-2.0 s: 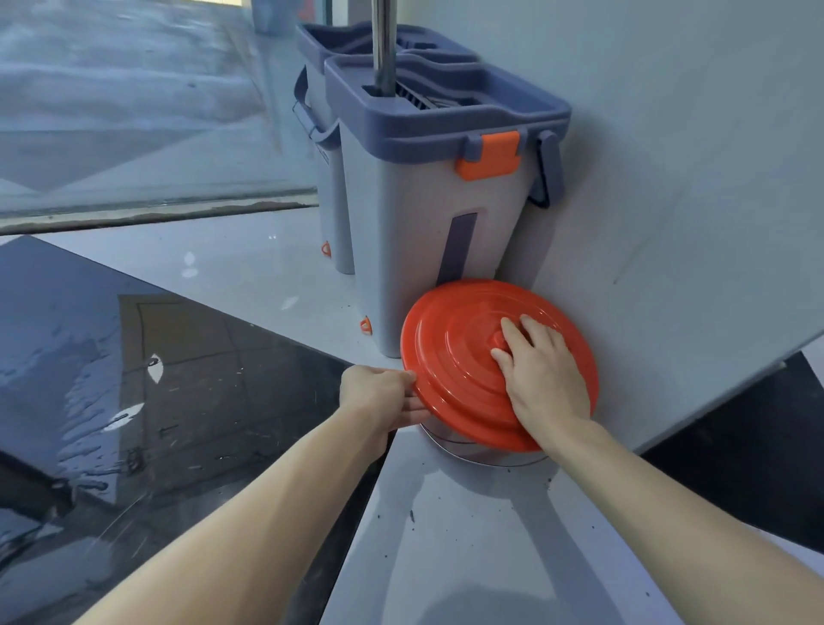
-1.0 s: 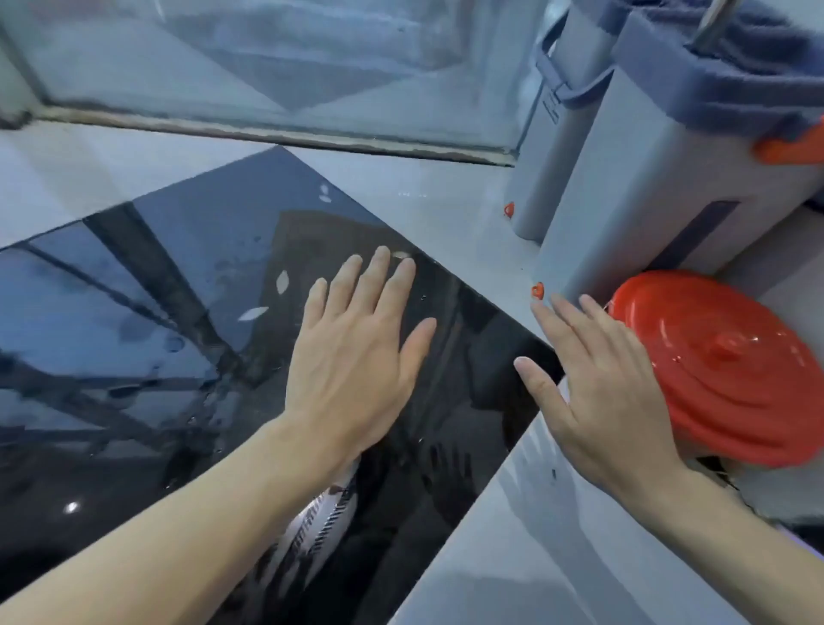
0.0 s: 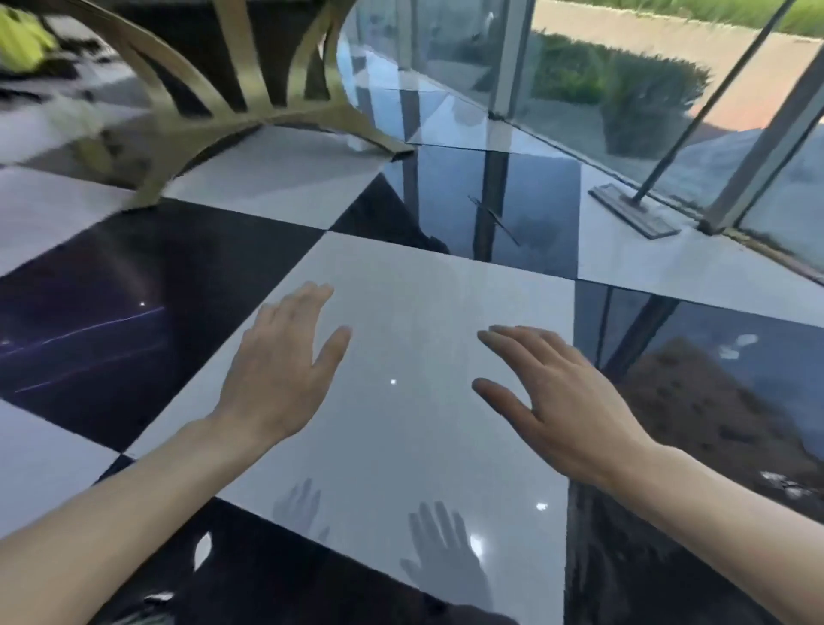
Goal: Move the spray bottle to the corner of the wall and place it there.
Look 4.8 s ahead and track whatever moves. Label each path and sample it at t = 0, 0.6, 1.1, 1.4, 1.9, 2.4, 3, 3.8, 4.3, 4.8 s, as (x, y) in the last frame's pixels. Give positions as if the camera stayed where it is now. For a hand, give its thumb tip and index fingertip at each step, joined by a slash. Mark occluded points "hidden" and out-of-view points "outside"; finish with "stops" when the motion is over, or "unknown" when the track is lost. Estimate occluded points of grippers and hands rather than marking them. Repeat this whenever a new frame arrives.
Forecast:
green spray bottle with black trigger: hidden outside outside outside (97, 570) (343, 381) outside hidden outside outside
left hand: (344, 321)/(328, 280) outside outside outside (124, 484)/(132, 499) (292, 259)/(308, 291) outside unknown
right hand: (476, 378)/(475, 328) (151, 502)/(159, 441) (143, 545)/(149, 496) (178, 538)/(179, 491) (170, 541)/(178, 454) (337, 379)/(349, 373) outside unknown

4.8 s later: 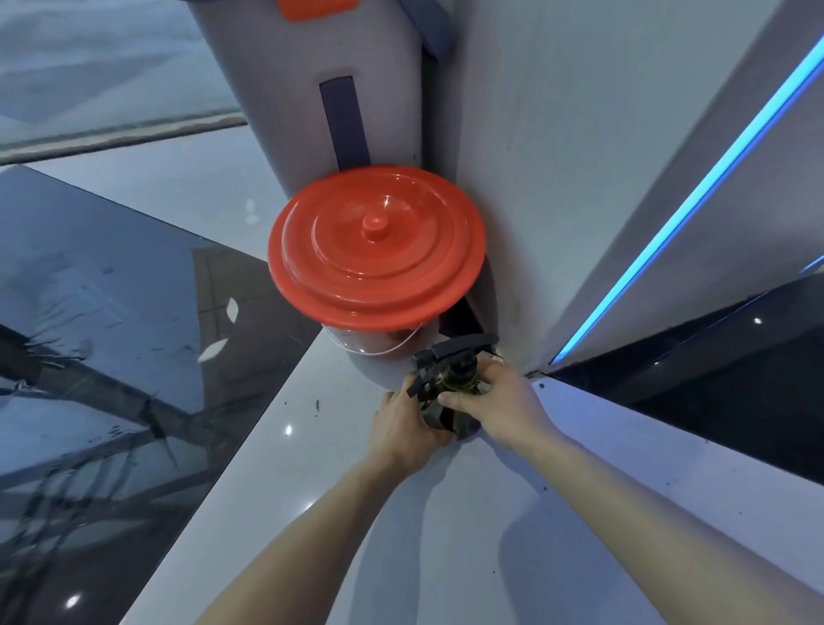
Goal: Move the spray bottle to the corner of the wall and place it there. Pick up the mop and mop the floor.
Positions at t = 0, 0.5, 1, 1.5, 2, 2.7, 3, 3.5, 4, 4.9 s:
left hand: (459, 433)/(434, 383) (409, 434)/(380, 367) outside/(1, 429) unknown
right hand: (437, 395)/(444, 369) (436, 402)/(461, 350) (184, 466)/(248, 331) unknown

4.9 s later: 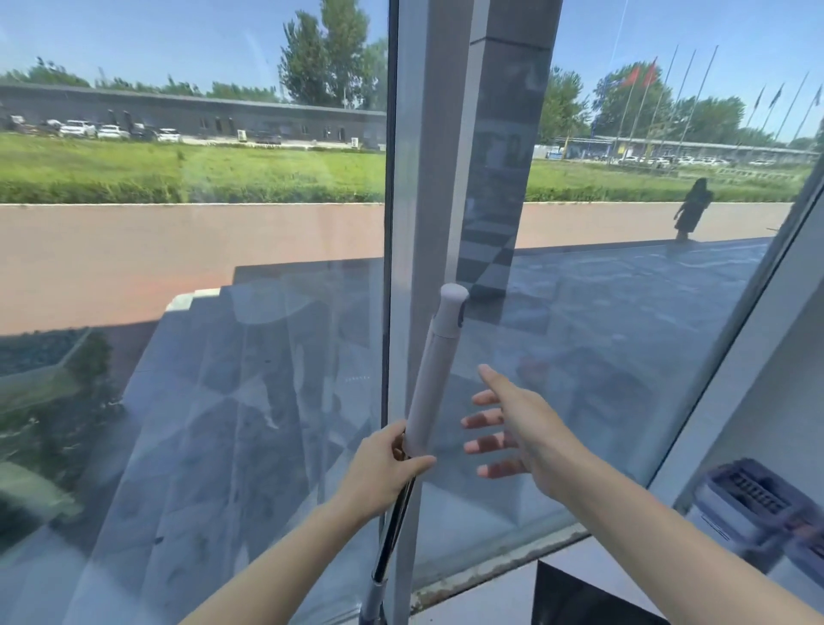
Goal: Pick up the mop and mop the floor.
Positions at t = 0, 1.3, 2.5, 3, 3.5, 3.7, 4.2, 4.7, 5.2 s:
flat mop with light gray handle: (394, 522) outside outside outside outside outside outside outside outside

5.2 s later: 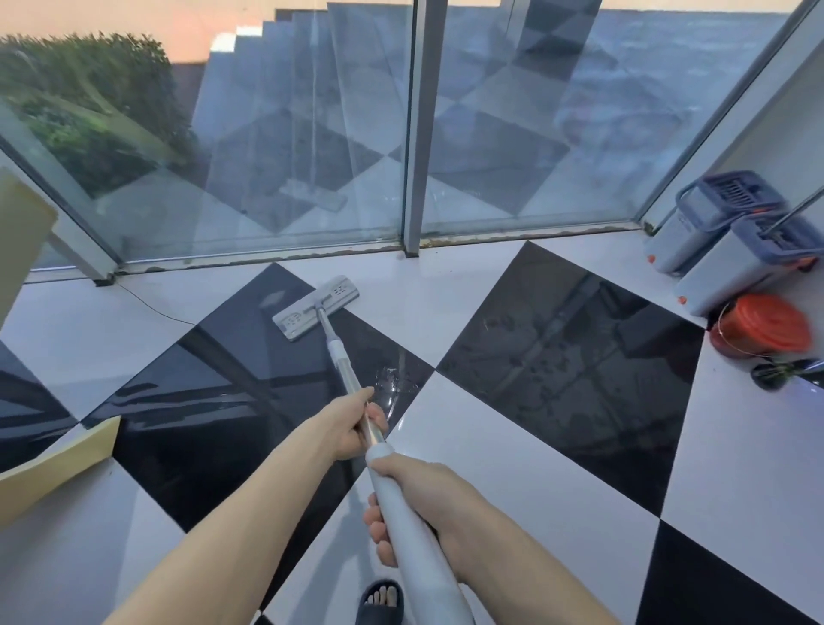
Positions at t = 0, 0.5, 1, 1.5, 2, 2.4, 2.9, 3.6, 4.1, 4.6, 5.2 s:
flat mop with light gray handle: (348, 374) (459, 562) (432, 355) (423, 273) (492, 357) (609, 469) (540, 291) (559, 261) (702, 371) (745, 381) (648, 232)
left hand: (380, 392)/(372, 403) (489, 572)/(488, 591) (451, 393)/(456, 392) (432, 305)/(428, 305) (496, 393)/(493, 397) (618, 491)/(627, 509) (545, 336)/(544, 326) (545, 306)/(543, 298) (693, 408)/(694, 402) (740, 428)/(750, 419) (637, 281)/(634, 271)
right hand: (366, 469)/(365, 504) outside (486, 453)/(499, 481) (474, 351)/(479, 358) (551, 438)/(561, 495) (704, 594)/outside (610, 355)/(616, 375) (653, 327)/(662, 339) outside outside (735, 283)/(760, 292)

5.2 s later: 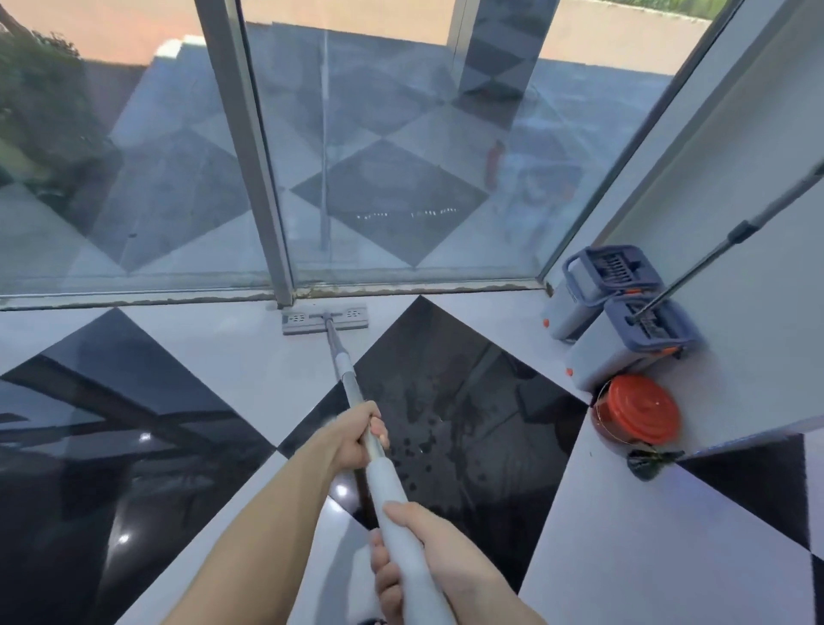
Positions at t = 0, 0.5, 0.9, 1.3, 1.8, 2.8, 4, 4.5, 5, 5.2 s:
flat mop with light gray handle: (352, 387) (378, 409) (482, 557) (535, 564) (512, 360) outside (628, 355) (653, 370) (819, 499) outside
left hand: (383, 426)/(371, 417) (404, 447)/(393, 441) (509, 590)/(500, 596) (541, 590)/(534, 585) (498, 396)/(494, 389) outside (592, 375)/(592, 376) (620, 387)/(622, 390) (780, 502)/(792, 512) outside
right hand: (374, 515)/(375, 552) (406, 521)/(397, 563) outside outside (570, 473)/(567, 493) outside (735, 456)/(727, 475) (747, 438)/(769, 468) outside outside

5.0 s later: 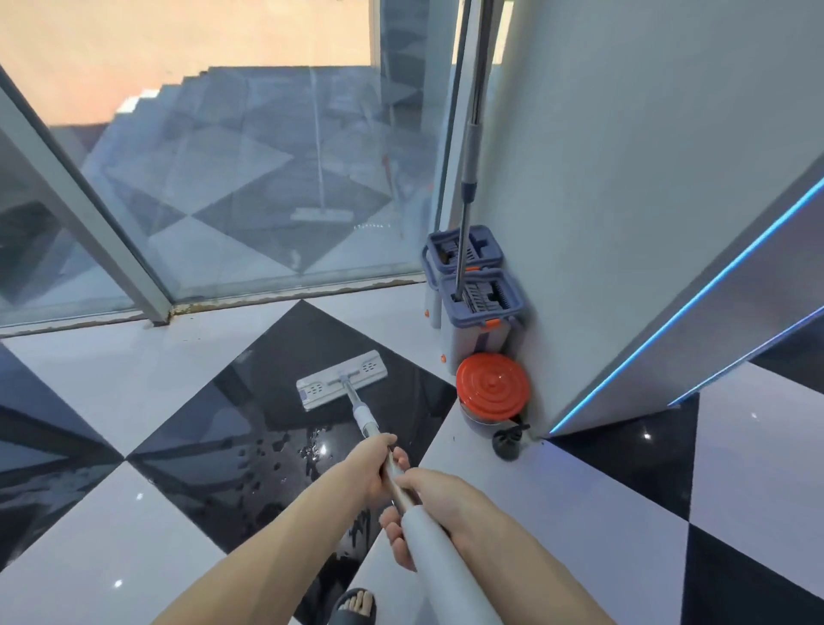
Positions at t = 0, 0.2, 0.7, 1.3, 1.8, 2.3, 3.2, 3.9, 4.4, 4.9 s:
flat mop with light gray handle: (369, 428) (397, 454) (386, 325) (393, 286) (448, 404) (472, 409) (430, 304) (518, 471) (562, 599) outside
left hand: (399, 442)/(391, 449) (427, 470)/(421, 479) (407, 365)/(401, 359) (410, 321)/(406, 317) (469, 435)/(463, 432) (491, 440)/(488, 436) (443, 330)/(441, 331) (509, 476)/(507, 478) (526, 549)/(543, 587) outside
right hand: (390, 481)/(379, 513) (422, 516)/(412, 527) (405, 376)/(407, 383) (417, 334)/(418, 343) (476, 481)/(473, 496) (515, 484)/(528, 499) (465, 346)/(463, 368) (627, 604)/outside outside outside

